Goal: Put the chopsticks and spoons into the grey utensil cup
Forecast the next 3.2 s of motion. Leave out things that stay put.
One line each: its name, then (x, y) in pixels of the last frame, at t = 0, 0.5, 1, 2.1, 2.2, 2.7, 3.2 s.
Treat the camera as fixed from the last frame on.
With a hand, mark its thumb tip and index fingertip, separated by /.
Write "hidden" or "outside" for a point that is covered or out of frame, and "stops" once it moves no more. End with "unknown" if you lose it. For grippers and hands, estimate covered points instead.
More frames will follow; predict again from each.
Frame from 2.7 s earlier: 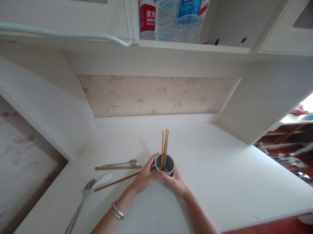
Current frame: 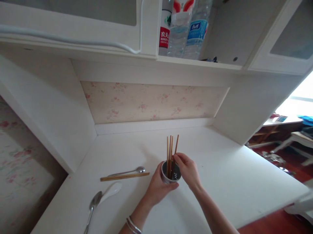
light wooden chopstick: (125, 175) (125, 175) (125, 175) (130, 174) (130, 174) (138, 143) (162, 151)
left hand: (180, 185)/(171, 162) (180, 185)/(171, 161) (179, 185)/(171, 162) (132, 176)/(132, 177) (132, 176)/(133, 177) (146, 144)/(144, 142) (170, 146)/(167, 146)
right hand: (175, 155)/(173, 155) (175, 155)/(171, 157) (175, 171)/(171, 160) (173, 184)/(170, 164) stops

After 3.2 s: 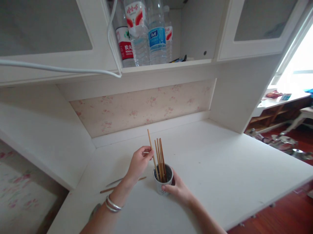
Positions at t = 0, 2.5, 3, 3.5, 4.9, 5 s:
light wooden chopstick: (120, 186) (115, 172) (161, 144) (162, 159) hidden hidden
small long-handled metal spoon: (119, 180) (119, 180) (119, 180) (119, 180) (130, 176) (132, 174)
right hand: (162, 188)/(161, 166) (120, 173)/(119, 173) (158, 138)/(164, 128) (161, 155)/(159, 153) (162, 189)/(160, 166) (162, 188)/(160, 166)

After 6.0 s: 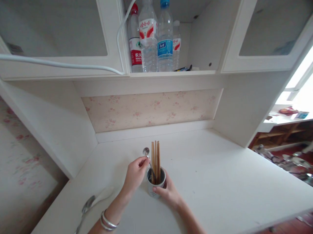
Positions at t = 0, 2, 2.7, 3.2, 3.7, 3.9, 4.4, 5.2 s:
grey perforated utensil cup: (156, 182) (149, 181) (150, 181) (150, 181) (151, 181) (151, 180) (151, 181) (154, 182)
large metal spoon: hidden hidden (117, 182) (162, 163) (162, 164) (161, 166) (161, 170) (161, 170)
left hand: (150, 158)/(151, 159) (152, 186)/(150, 167) unknown

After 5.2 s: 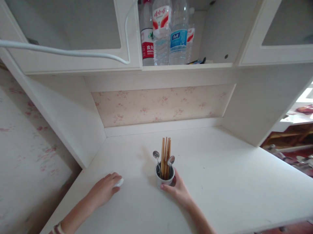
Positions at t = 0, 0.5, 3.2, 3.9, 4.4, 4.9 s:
grey perforated utensil cup: (165, 175) (166, 175) (188, 149) stops
white ceramic spoon: (117, 184) (121, 175) (175, 139) stops
left hand: (118, 187)/(123, 182) (127, 165)/(129, 168) (147, 170)/(144, 175) (144, 173)/(151, 172) stops

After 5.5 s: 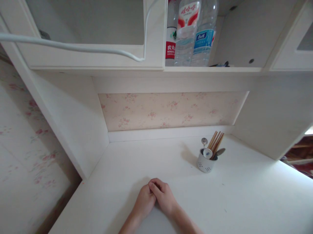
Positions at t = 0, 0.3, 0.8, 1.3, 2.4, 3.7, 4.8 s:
grey perforated utensil cup: (206, 161) (206, 161) (206, 161) (206, 161) (199, 161) (162, 205) (165, 201)
white ceramic spoon: (207, 153) (207, 153) (207, 153) (207, 153) (207, 153) (142, 178) (142, 176)
bunch of wooden chopsticks: (215, 144) (215, 144) (215, 144) (215, 144) (215, 144) (138, 181) (136, 181)
left hand: (157, 191)/(164, 188) (157, 192)/(164, 188) (157, 191)/(164, 188) (158, 191)/(163, 193) (156, 179)/(153, 187) (132, 170)/(138, 169) (137, 171)/(140, 170)
right hand: (151, 184)/(147, 188) (151, 184)/(148, 188) (151, 184)/(147, 189) (151, 183)/(149, 186) (191, 160)/(199, 159) (164, 187)/(153, 209) (166, 181)/(150, 203)

